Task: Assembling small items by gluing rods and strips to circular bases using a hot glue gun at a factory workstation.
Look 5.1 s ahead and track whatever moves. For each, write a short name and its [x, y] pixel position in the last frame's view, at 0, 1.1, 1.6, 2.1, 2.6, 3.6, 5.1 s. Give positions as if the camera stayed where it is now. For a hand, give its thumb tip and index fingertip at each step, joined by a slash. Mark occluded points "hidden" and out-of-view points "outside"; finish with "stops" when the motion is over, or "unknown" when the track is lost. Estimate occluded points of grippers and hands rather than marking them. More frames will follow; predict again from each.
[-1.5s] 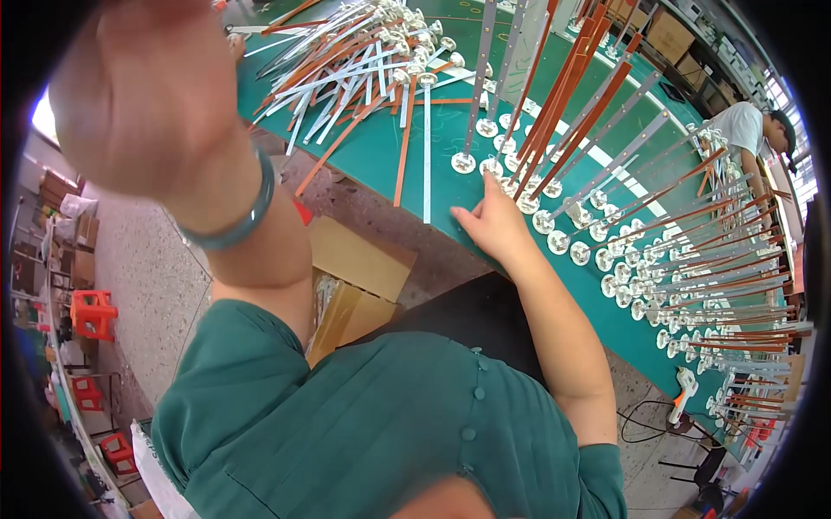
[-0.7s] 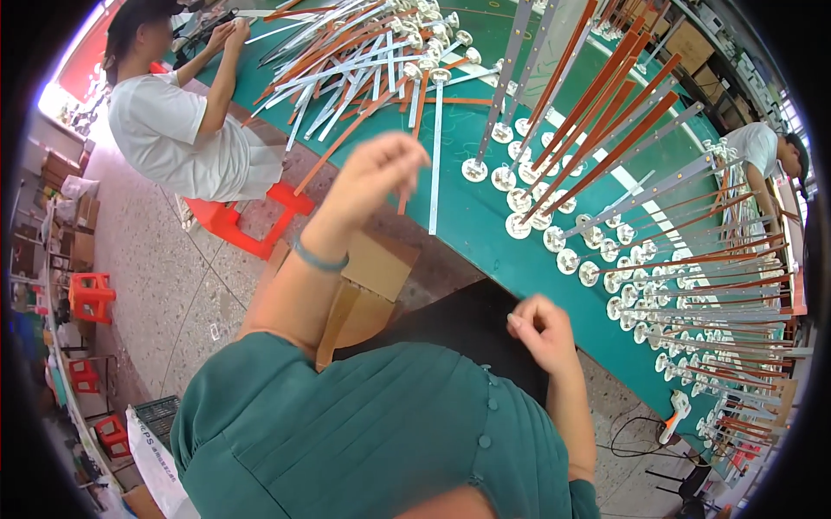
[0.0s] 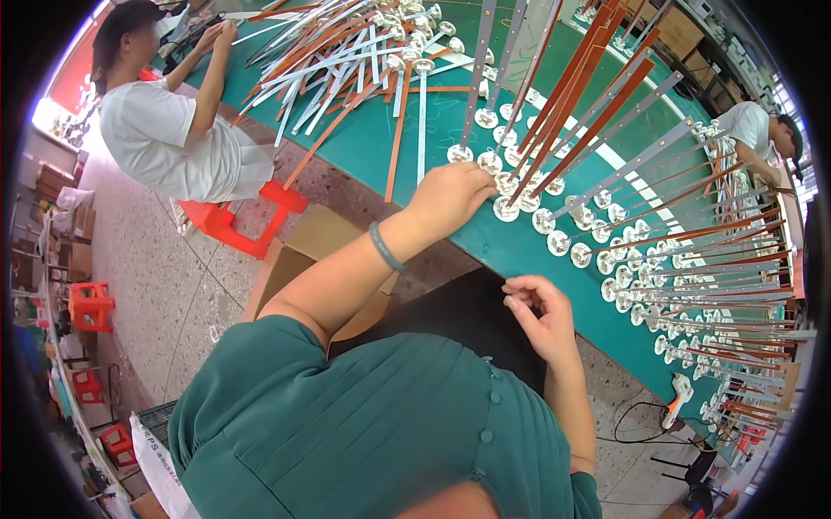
LED strip on round white base: [422, 127] [422, 127] [422, 127] [422, 127] [422, 127] [422, 127] [409, 114]
left hand: [490, 190]/[492, 184] [465, 242]/[484, 254] [479, 313]/[501, 321] [473, 312]/[497, 299] [459, 295]/[481, 277] [423, 196]/[424, 179] [402, 168]/[418, 167]
right hand: [510, 300]/[510, 281] [625, 354]/[637, 289] [475, 293]/[469, 265] [471, 260]/[472, 259] [502, 232]/[506, 227] [558, 289]/[561, 288] [579, 291]/[580, 312]

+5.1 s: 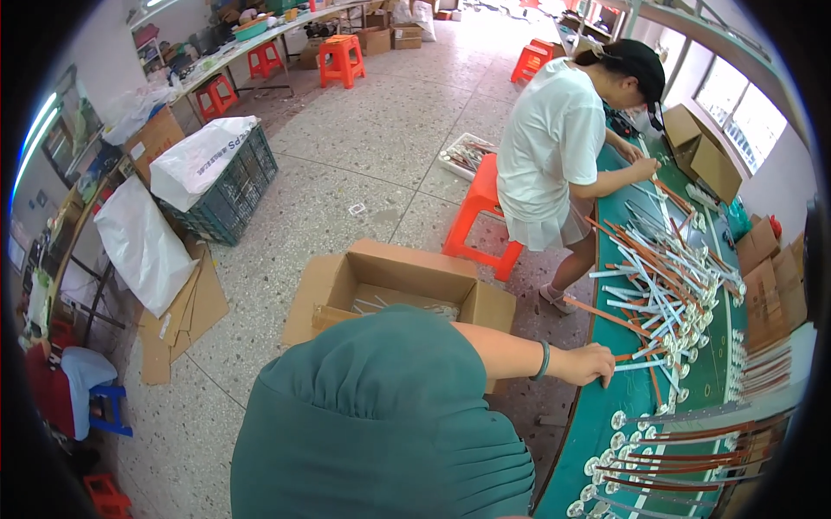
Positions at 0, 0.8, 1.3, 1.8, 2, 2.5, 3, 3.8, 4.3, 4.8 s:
white and orange hot glue gun: outside outside outside outside outside outside outside [587, 488] [587, 483] [586, 494]
LED strip on round white base: [636, 366] [673, 354] [696, 345] [680, 415] [640, 406] [633, 395] [640, 431] [638, 452] [640, 456] [639, 400]
left hand: [595, 376]/[599, 387] [636, 364]/[637, 360] [664, 346]/[677, 346] [630, 428]/[633, 426] [602, 424]/[609, 428] [596, 432]/[600, 432] [597, 442]/[601, 439] [590, 445]/[593, 443] stops
right hand: outside outside [566, 510]/outside outside outside outside outside [553, 490]/[560, 489] [553, 487]/[562, 487] [551, 496]/[556, 489]

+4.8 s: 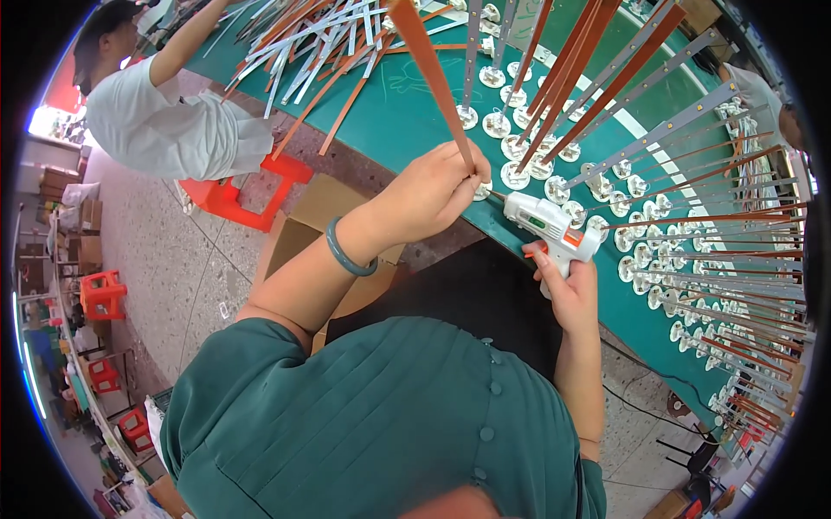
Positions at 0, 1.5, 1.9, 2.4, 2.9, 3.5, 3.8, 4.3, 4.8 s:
white and orange hot glue gun: [552, 228] [565, 234] [573, 238] stops
LED strip on round white base: [440, 91] [396, 24] [494, 30] [473, 7] [471, 7] [454, 6] hidden hidden hidden
LED strip on round white base: [351, 99] [351, 99] [351, 99] [351, 99] hidden hidden hidden [373, 61] [373, 20]
left hand: [477, 179]/[485, 174] [426, 73]/[428, 63] [486, 82]/[494, 68] [493, 81]/[496, 74] [473, 69]/[479, 62] [470, 55]/[483, 29] [484, 65]/[502, 45] [434, 55]/[434, 37] outside
right hand: [539, 254]/[536, 239] [555, 266]/[552, 246] [558, 272]/[561, 244] stops

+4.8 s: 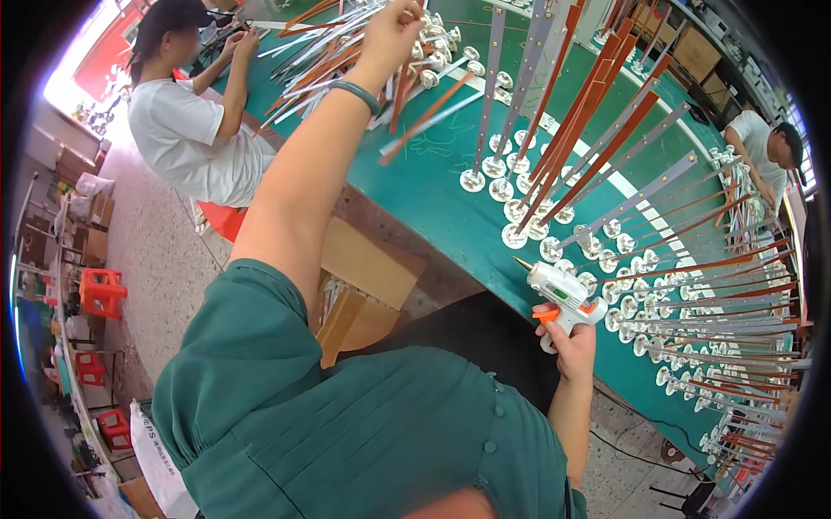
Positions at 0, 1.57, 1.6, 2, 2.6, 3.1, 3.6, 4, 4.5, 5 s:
white and orange hot glue gun: [565, 295] [522, 263] [521, 263] [525, 262] [533, 275] [528, 271] [548, 276] [556, 286] stops
LED strip on round white base: [401, 80] [510, 152] [509, 151] [507, 152] [525, 160] [522, 157] [484, 146] [537, 116] [546, 125] [546, 125]
LED strip on round white base: [427, 113] [427, 113] [427, 113] [427, 113] [427, 113] [427, 113] [427, 113] [427, 113] [457, 126] [368, 24]
left hand: [422, 22]/[417, 15] [486, 216]/[476, 209] [486, 216]/[476, 209] [483, 215]/[479, 210] [483, 220]/[494, 213] [478, 228]/[487, 222] [476, 218]/[483, 211] [509, 189]/[511, 176] [445, 144]/[457, 138] [379, 24]/[379, 19]
right hand: [547, 324]/[553, 295] [513, 283]/[520, 267] [513, 283]/[520, 268] [513, 282]/[520, 271] [524, 297]/[522, 282] [519, 292]/[523, 279] [534, 300]/[532, 285] [543, 310]/[541, 291] [545, 311]/[546, 289] [548, 313]/[548, 291]

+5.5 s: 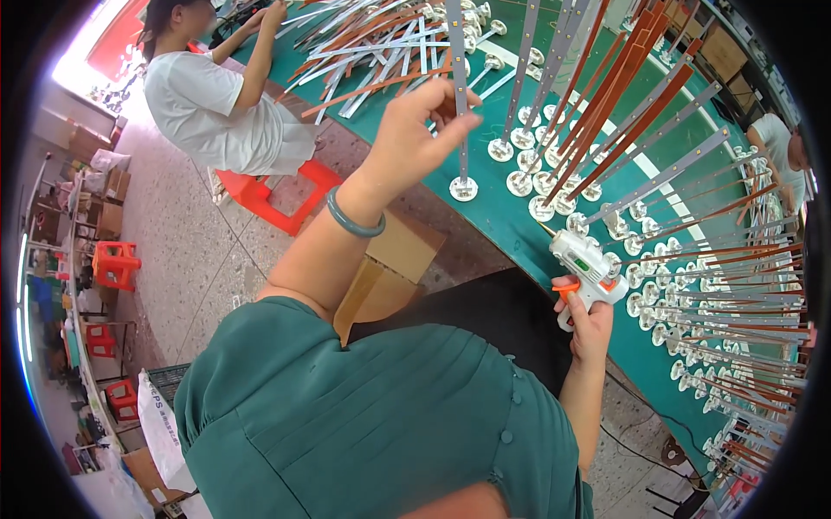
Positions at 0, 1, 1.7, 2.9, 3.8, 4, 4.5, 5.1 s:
white and orange hot glue gun: [587, 267] [552, 257] [553, 253] [572, 265] [565, 255] [565, 255] [585, 261] [587, 264]
LED strip on round white base: [460, 91] [537, 134] [544, 134] [568, 141] [581, 150] [580, 152] [465, 57] [524, 49]
left hand: [472, 123]/[473, 106] [511, 204]/[515, 197] [513, 204]/[514, 198] [519, 209]/[531, 196] [520, 209]/[532, 203] [519, 209]/[530, 201] [478, 101]/[481, 91] [479, 84]/[478, 75]
right hand: [570, 293]/[572, 269] [542, 280]/[554, 256] [542, 271]/[549, 263] [554, 284]/[559, 273] [554, 275]/[555, 267] [554, 274]/[556, 267] [572, 284]/[570, 268] [572, 288]/[572, 268]

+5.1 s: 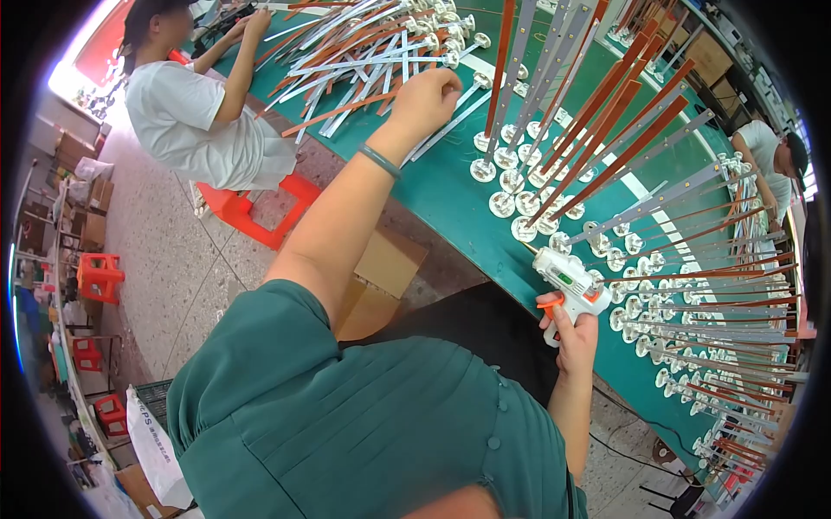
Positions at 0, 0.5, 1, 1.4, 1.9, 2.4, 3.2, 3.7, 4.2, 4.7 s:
white and orange hot glue gun: [570, 282] [570, 282] [571, 284] [556, 287] [550, 294] [545, 286] [553, 288] [543, 280] [546, 278] [569, 284]
LED strip on round white base: [448, 110] [410, 102] [393, 84] [497, 151] [559, 176] [558, 171] [558, 163] [555, 164] [554, 178] [490, 109]
left hand: [461, 100]/[460, 92] [430, 81]/[443, 72] [405, 119]/[409, 118] [500, 225]/[487, 220] [513, 240]/[503, 232] unknown
right hand: [555, 306]/[555, 286] [554, 308]/[554, 287] [555, 310]/[554, 288] [543, 311]/[544, 288] [540, 314]/[550, 292] [536, 305]/[547, 286] [545, 308]/[543, 296] [536, 300]/[539, 288] [538, 297]/[541, 289] [555, 307]/[552, 289]

